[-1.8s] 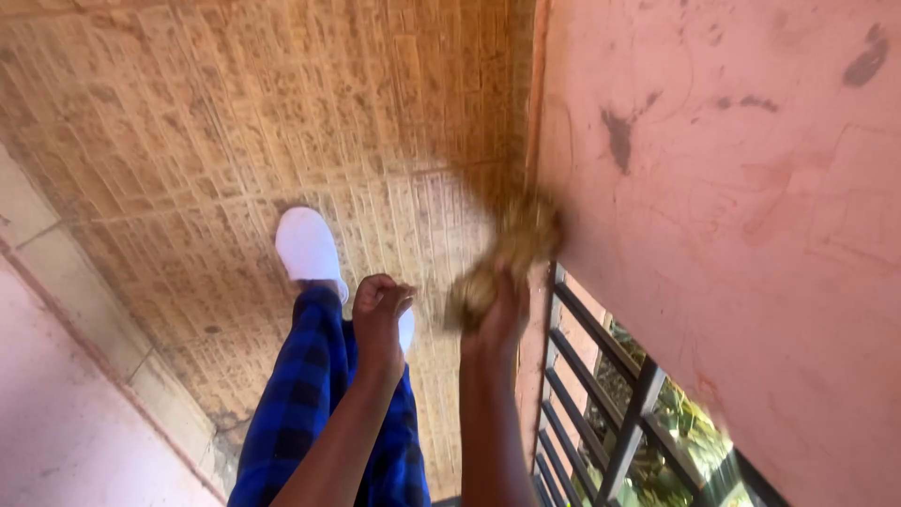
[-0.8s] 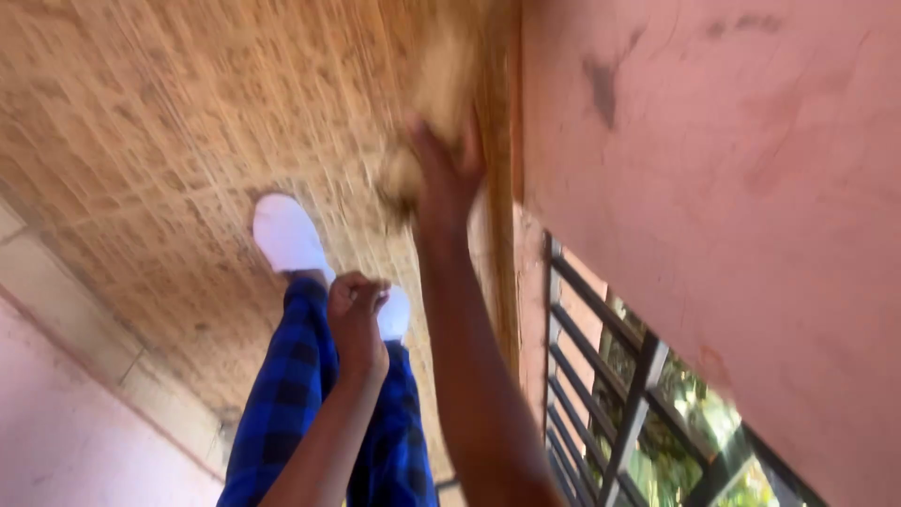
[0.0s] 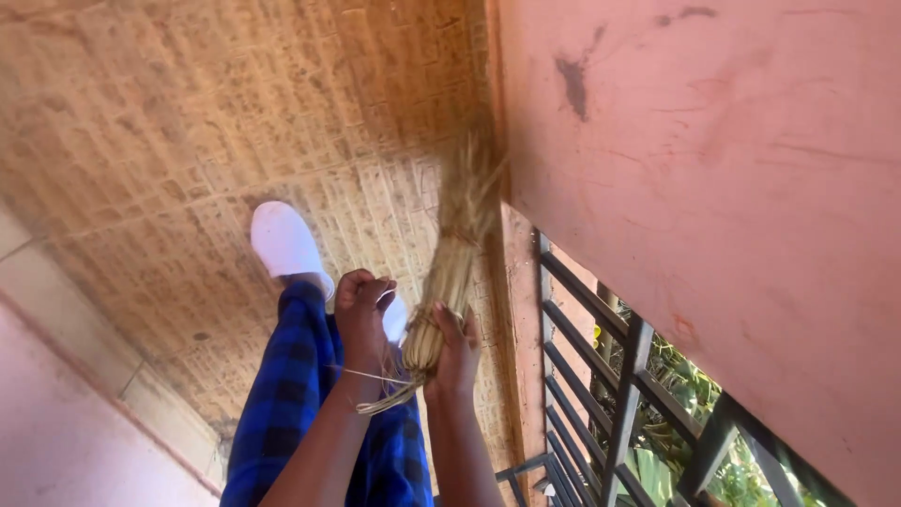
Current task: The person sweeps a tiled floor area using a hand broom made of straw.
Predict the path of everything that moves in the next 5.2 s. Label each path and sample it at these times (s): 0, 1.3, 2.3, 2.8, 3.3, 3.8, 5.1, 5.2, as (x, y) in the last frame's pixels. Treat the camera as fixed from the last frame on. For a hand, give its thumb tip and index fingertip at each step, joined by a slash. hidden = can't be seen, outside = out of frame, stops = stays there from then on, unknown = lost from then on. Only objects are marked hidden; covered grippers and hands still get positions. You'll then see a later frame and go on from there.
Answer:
straw hand broom: (456, 251) (428, 342) (385, 236) (353, 339) (331, 349) (294, 239) (331, 302) (340, 230)
left hand: (382, 281)/(371, 278) (358, 330)/(346, 331) (319, 406)/(308, 411) (305, 418)/(295, 425) (321, 442)/(310, 449) (302, 433)/(293, 440) (296, 408)/(282, 413) (284, 394)/(271, 398)
right hand: (442, 308)/(443, 300) (433, 364)/(418, 365) (406, 224)/(392, 233) (367, 340)/(371, 338) (345, 425)/(349, 427) (312, 284)/(319, 268) (362, 329)/(364, 332) (364, 267)/(372, 254)

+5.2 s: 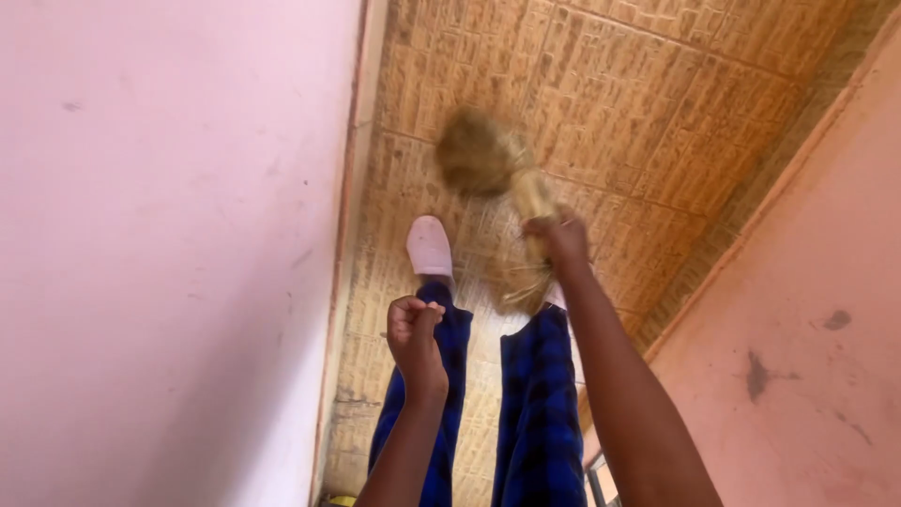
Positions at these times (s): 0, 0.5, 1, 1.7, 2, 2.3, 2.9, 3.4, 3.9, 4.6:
straw hand broom: (515, 176) (421, 275) (408, 251) (382, 194) (402, 221) (479, 92) (593, 140) (534, 176) (754, 63) (780, 24)
left hand: (434, 304)/(423, 303) (421, 283)/(409, 283) (392, 280)/(380, 281) (373, 263)/(361, 265) (377, 262)/(364, 265) (390, 276)/(377, 277) (464, 228)/(451, 224) (526, 171)/(515, 166) (578, 112)/(568, 102) (602, 89)/(597, 79)
right hand: (527, 221)/(531, 209) (431, 291)/(431, 294) (433, 298)/(429, 298) (406, 245)/(401, 252) (432, 227)/(425, 237) (485, 145)/(500, 139) (603, 194)/(602, 201) (541, 221)/(541, 215) (683, 136)/(674, 150) (760, 84)/(726, 85)

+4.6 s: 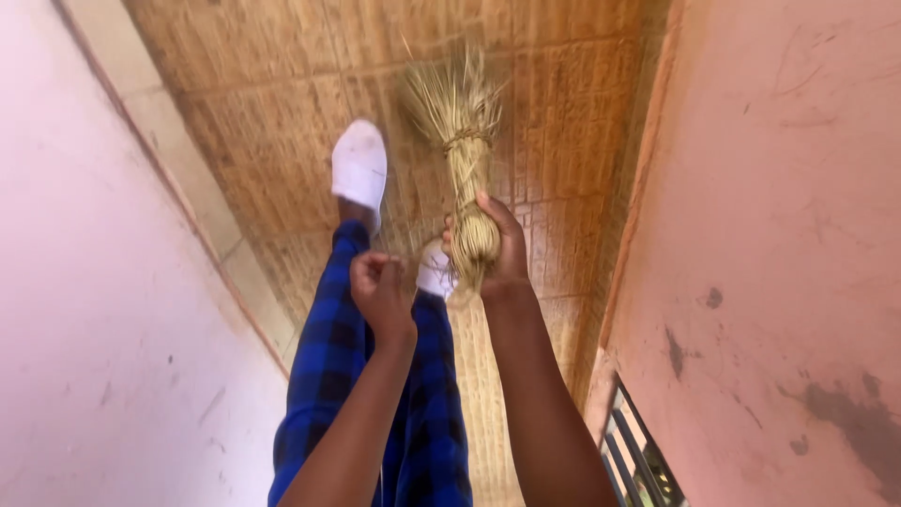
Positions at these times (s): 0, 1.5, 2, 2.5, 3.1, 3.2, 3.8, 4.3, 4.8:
straw hand broom: (466, 152) (529, 249) (542, 279) (508, 73) (495, 191) (468, 161) (475, 266) (505, 211) (376, 175)
left hand: (395, 261)/(384, 261) (451, 249)/(444, 248) (451, 245)/(441, 244) (448, 237)/(440, 235) (434, 223)/(426, 221) (424, 235)/(417, 236) (401, 253)/(393, 256) (404, 326)/(394, 331) (383, 342)/(374, 348)
right hand: (484, 197)/(468, 206) (533, 248)/(519, 244) (545, 301)/(539, 292) (515, 134)/(507, 124) (487, 211)/(480, 206) (473, 200)/(466, 188) (493, 257)/(478, 265) (530, 245)/(510, 248) (391, 178)/(389, 186)

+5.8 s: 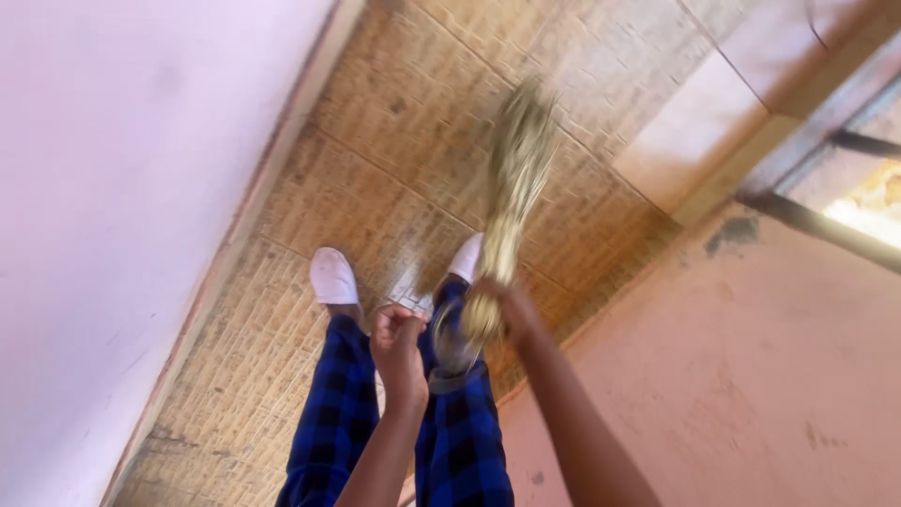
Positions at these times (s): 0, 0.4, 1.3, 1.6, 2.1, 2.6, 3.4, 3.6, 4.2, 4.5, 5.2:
straw hand broom: (508, 211) (475, 236) (467, 182) (439, 201) (461, 124) (440, 269) (534, 205) (614, 102) (582, 187) (724, 166) (769, 130)
left hand: (417, 315)/(408, 313) (424, 320)/(413, 319) (395, 311)/(383, 311) (400, 308)/(387, 306) (403, 307)/(393, 305) (447, 302)/(437, 302) (494, 254)/(484, 252) (477, 244)/(469, 237) (539, 225)/(533, 220) (568, 199)/(569, 193) (595, 183)/(595, 173)
right hand: (477, 279)/(471, 280) (495, 270)/(480, 276) (485, 217)/(479, 220) (421, 275)/(427, 269) (471, 167)/(470, 171) (460, 292)/(450, 297) (549, 250)/(539, 253) (595, 166)/(593, 162) (577, 226)/(568, 229) (645, 222)/(654, 217) (747, 156)/(724, 154)

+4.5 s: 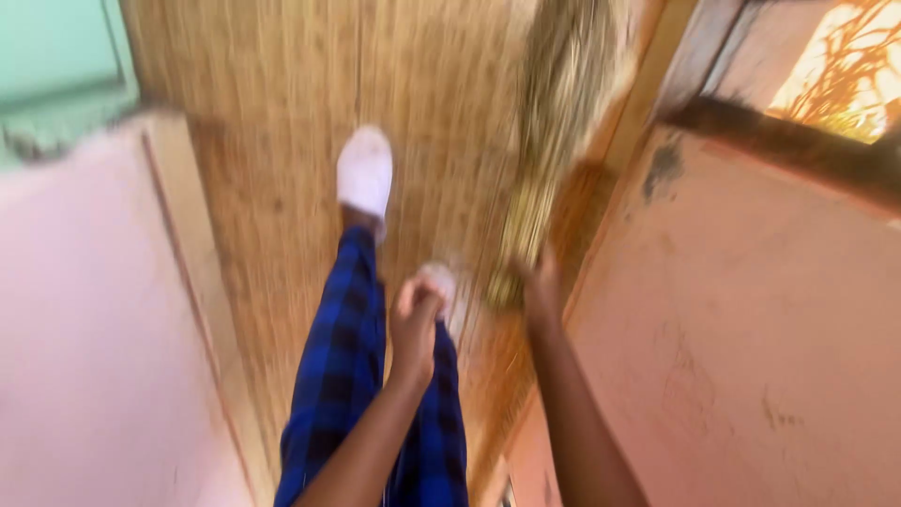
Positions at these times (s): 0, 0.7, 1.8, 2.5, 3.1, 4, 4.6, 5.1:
straw hand broom: (543, 162) (543, 124) (570, 298) (583, 185) (552, 143) (517, 110) (457, 209) (408, 429)
left hand: (437, 294)/(434, 290) (449, 265)/(441, 260) (468, 253)/(462, 248) (478, 247)/(473, 241) (446, 244)/(442, 240) (354, 250)/(345, 249) (349, 322)/(340, 326) (431, 430)/(423, 436)
right hand: (515, 255)/(529, 233) (541, 159)/(526, 166) (561, 322)/(543, 319) (569, 233)/(560, 236) (545, 186)/(531, 193) (494, 186)/(489, 187) (477, 227)/(474, 232) (444, 428)/(441, 428)

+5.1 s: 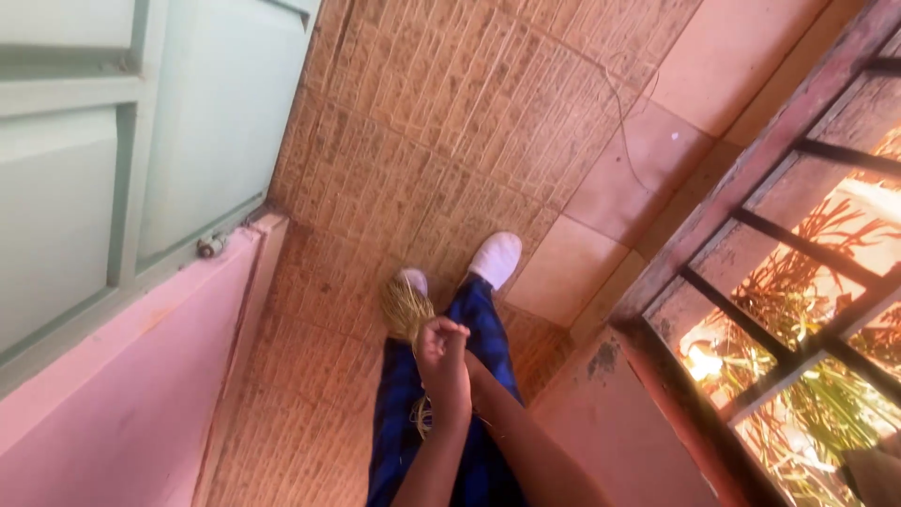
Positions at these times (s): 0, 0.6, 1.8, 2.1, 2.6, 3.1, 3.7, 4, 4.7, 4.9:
straw hand broom: (410, 313) (416, 310) (372, 220) (371, 239) (390, 199) (431, 243) (441, 274) (530, 180) (597, 157) (695, 60)
left hand: (462, 326)/(454, 327) (392, 398)/(385, 399) (377, 400)/(372, 403) (376, 396)/(370, 398) (379, 377)/(373, 377) (395, 359)/(391, 360) (437, 315)/(431, 315) (451, 313)/(445, 314) (546, 244)/(541, 242) (593, 188)/(589, 186)
right hand: (443, 328)/(438, 327) (423, 359)/(415, 365) (404, 260)/(400, 261) (381, 292)/(389, 283) (398, 244)/(400, 236) (459, 285)/(466, 271) (475, 304)/(484, 294) (565, 202)/(560, 200) (618, 197)/(614, 196) (691, 123)/(687, 116)

